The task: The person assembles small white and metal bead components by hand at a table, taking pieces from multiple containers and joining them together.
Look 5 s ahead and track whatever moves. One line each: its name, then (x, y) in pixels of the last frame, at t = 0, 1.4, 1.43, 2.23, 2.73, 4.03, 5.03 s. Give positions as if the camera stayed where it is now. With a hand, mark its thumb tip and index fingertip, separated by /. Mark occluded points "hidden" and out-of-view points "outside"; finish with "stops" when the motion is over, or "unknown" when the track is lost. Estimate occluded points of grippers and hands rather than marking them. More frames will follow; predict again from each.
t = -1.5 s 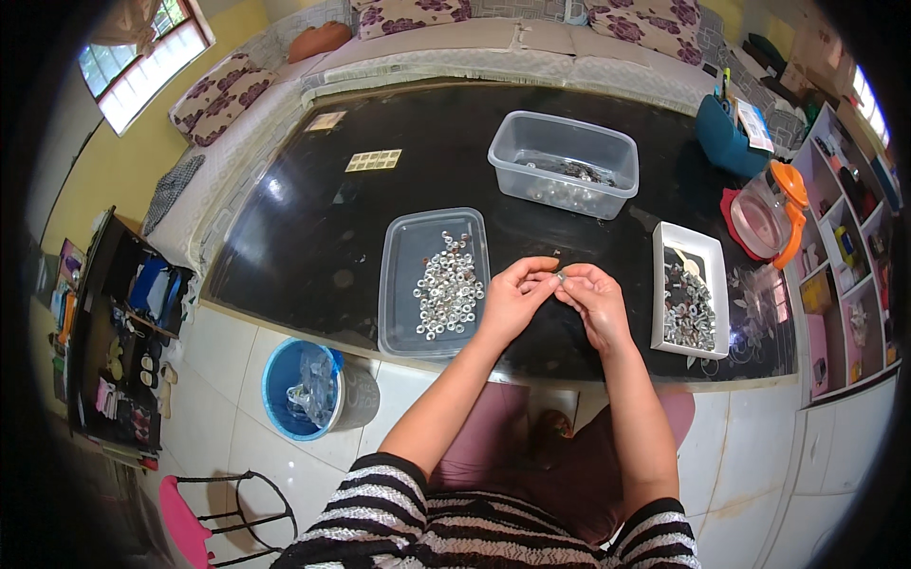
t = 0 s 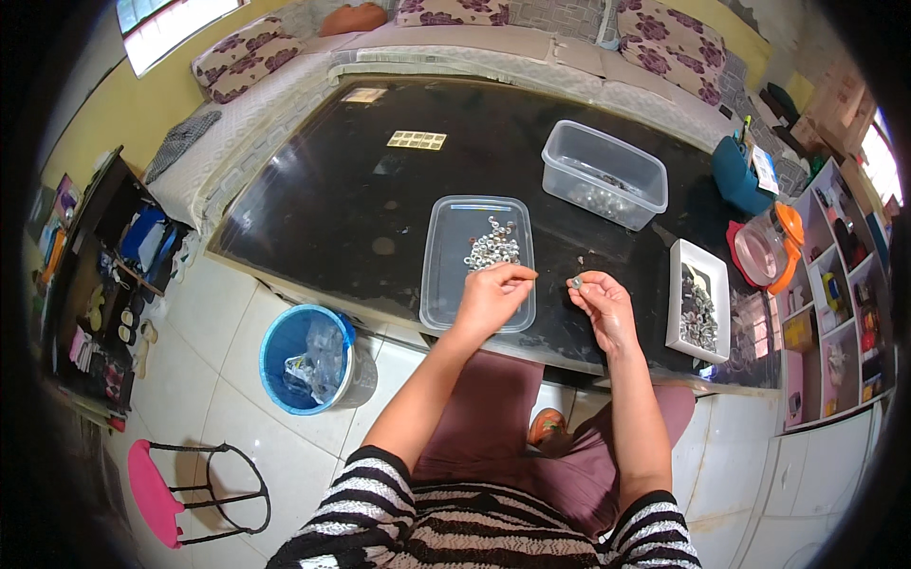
small metal bead component: (575, 283) (605, 281) stops
left hand: (530, 283)/(531, 275) (599, 283)/(600, 274) (599, 283)/(600, 274) (599, 277)/(602, 268) (602, 282)/(603, 272) stops
right hand: (583, 285)/(581, 278) (609, 287)/(612, 278) (609, 288)/(612, 279) (611, 286)/(613, 276) (611, 285)/(614, 275) (615, 280)/(610, 280) (617, 278)/(606, 299)

